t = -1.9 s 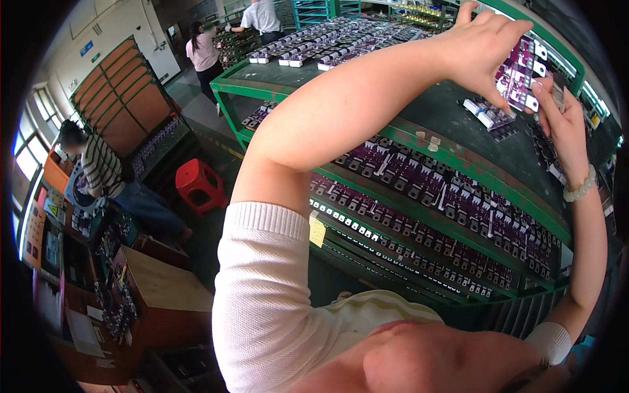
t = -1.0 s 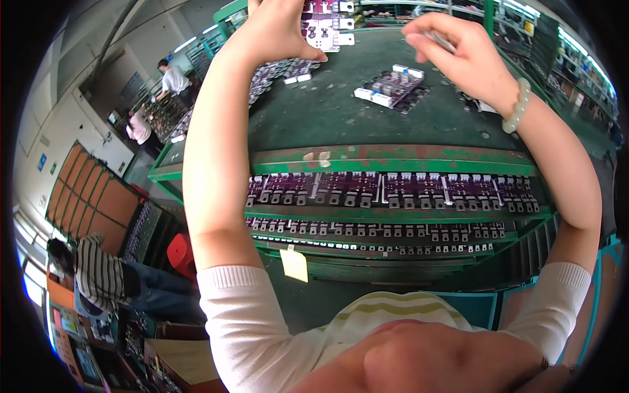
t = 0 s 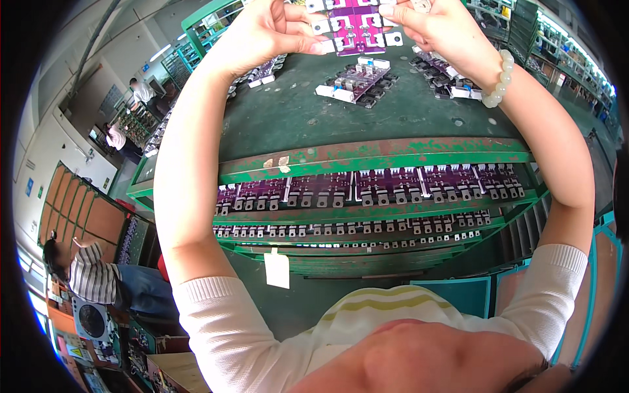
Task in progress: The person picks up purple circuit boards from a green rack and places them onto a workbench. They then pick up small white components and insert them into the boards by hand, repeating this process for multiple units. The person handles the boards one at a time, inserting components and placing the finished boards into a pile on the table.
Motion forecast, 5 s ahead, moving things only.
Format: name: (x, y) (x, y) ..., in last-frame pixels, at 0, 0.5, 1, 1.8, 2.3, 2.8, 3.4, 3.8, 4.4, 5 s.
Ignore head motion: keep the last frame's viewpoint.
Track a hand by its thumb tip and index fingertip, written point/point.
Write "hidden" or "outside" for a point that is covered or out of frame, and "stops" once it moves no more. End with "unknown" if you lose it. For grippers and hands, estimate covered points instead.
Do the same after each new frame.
purple circuit board: (356, 16) (354, 16) (353, 20) (351, 24) (358, 10) (343, 17) (349, 38) (350, 42) (351, 43) (237, 59)
small metal utility knife: (421, 5) (419, 4) (415, 8) (413, 15) (421, 8) (419, 17) hidden hidden hidden (392, 21)
left hand: (317, 48)/outside (312, 38)/outside (306, 40)/outside unknown
right hand: (385, 11)/(394, 18) (385, 14)/(381, 11) (385, 20)/(381, 20) (383, 22)/(381, 26) (387, 9)/(383, 3) (395, 5)/outside (377, 3)/outside outside/(388, 5) (381, 18)/outside (376, 23)/outside

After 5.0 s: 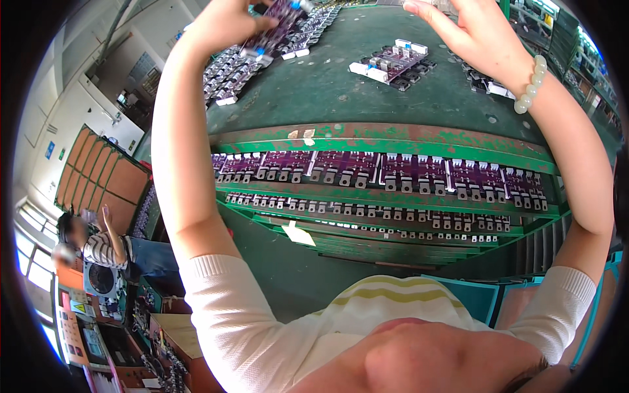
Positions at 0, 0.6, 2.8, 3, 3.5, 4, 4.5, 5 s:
purple circuit board: (275, 28) (284, 71) (284, 71) (284, 71) hidden hidden hidden hidden
purple circuit board: (390, 61) (390, 61) (390, 61) (390, 61) (400, 62) (407, 29) (399, 49) (397, 52)
small metal utility knife: (437, 5) (417, 4) (423, 10) (417, 12) hidden hidden hidden hidden
left hand: (277, 21)/outside (257, 75)/(278, 34) (287, 86)/(297, 57) (288, 85)/(298, 57) (423, 74)/(380, 21) (423, 36)/(394, 1) (385, 31)/(381, 5) (381, 27)/outside
right hand: (421, 5)/outside (414, 10)/outside (417, 12)/outside (414, 12)/outside outside outside/(431, 20) (412, 14)/(406, 17) (408, 8)/(403, 7)

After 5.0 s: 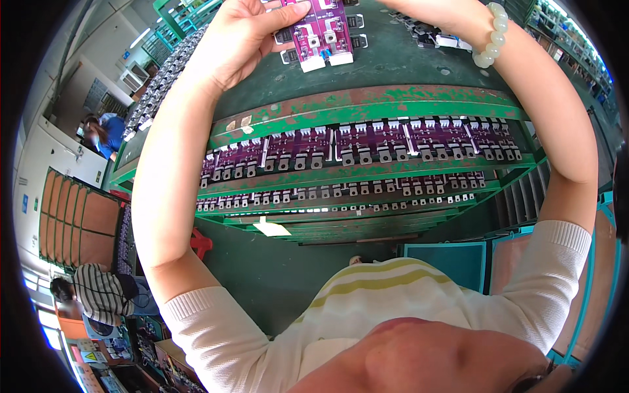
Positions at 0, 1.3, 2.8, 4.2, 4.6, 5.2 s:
purple circuit board: (318, 18) (312, 25) outside (319, 16) stops
small metal utility knife: hidden (352, 27) outside hidden hidden hidden
left hand: (305, 1)/outside (305, 3)/outside outside outside outside/(263, 7) outside/(272, 17)
right hand: outside (341, 34)/(368, 27) outside outside stops

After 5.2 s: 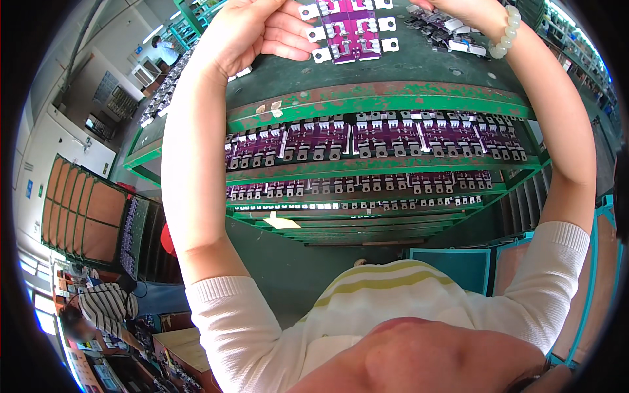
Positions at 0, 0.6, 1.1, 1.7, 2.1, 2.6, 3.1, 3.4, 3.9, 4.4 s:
purple circuit board: (349, 18) (349, 18) (361, 13) (330, 3) (340, 6) (342, 7) (340, 2) (330, 24) (335, 47) (332, 46)
left hand: outside/(301, 15) (291, 17)/(298, 22) outside (291, 104)/(270, 56) (291, 105)/(278, 62) (297, 106)/(284, 64) (293, 105)/(282, 62) (283, 80)/(240, 16) (295, 81)/(266, 15) (288, 82)/(271, 15)
right hand: outside outside outside outside outside (360, 21)/(345, 5) (335, 1)/outside (330, 15)/(329, 3) (334, 16)/(328, 22) (336, 16)/(328, 20)

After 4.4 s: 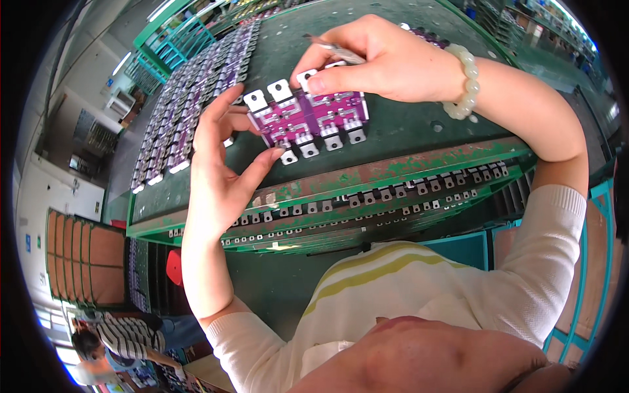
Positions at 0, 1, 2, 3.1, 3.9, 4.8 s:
purple circuit board: (310, 115) (306, 129) (311, 128) (309, 129) (308, 23) (262, 28)
small metal utility knife: (337, 50) (342, 69) (353, 73) (365, 75) outside hidden
left hand: (271, 153)/(239, 87) (281, 161)/(269, 107) (292, 175)/(264, 112) (289, 176)/(251, 126) (292, 166)/(279, 133) (308, 180)/(298, 165)
right hand: (310, 88)/(301, 85) (322, 86)/(315, 80) (328, 89)/(307, 78) (327, 117)/(303, 101) (323, 7)/(337, 16) (288, 30)/(282, 20)

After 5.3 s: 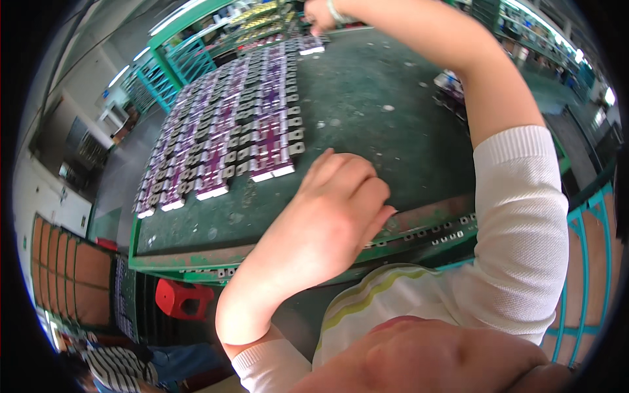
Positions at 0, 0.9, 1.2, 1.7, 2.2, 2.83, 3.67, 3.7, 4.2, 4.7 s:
purple circuit board: (450, 86) (417, 103) (413, 113) (410, 107) (401, 109) (405, 115) (411, 118) (411, 118) (403, 110) (400, 113)
left hand: (374, 216)/(374, 199) (353, 195)/(353, 160) (390, 127)/(374, 63) (379, 126)/(375, 77) (358, 113)/(352, 79) (371, 134)/(368, 90) (389, 154)/(383, 90) (388, 152)/(385, 94) (368, 135)/(362, 80) (355, 131)/(356, 77)
right hand: (311, 41)/(316, 29) (428, 114)/(399, 75) (418, 111)/(397, 79) (446, 78)/(439, 79) (440, 87)/(444, 95) (438, 90)/(442, 97) (443, 84)/(435, 86) (443, 83)/(435, 85) (434, 77)/(432, 84) (437, 82)/(420, 78)

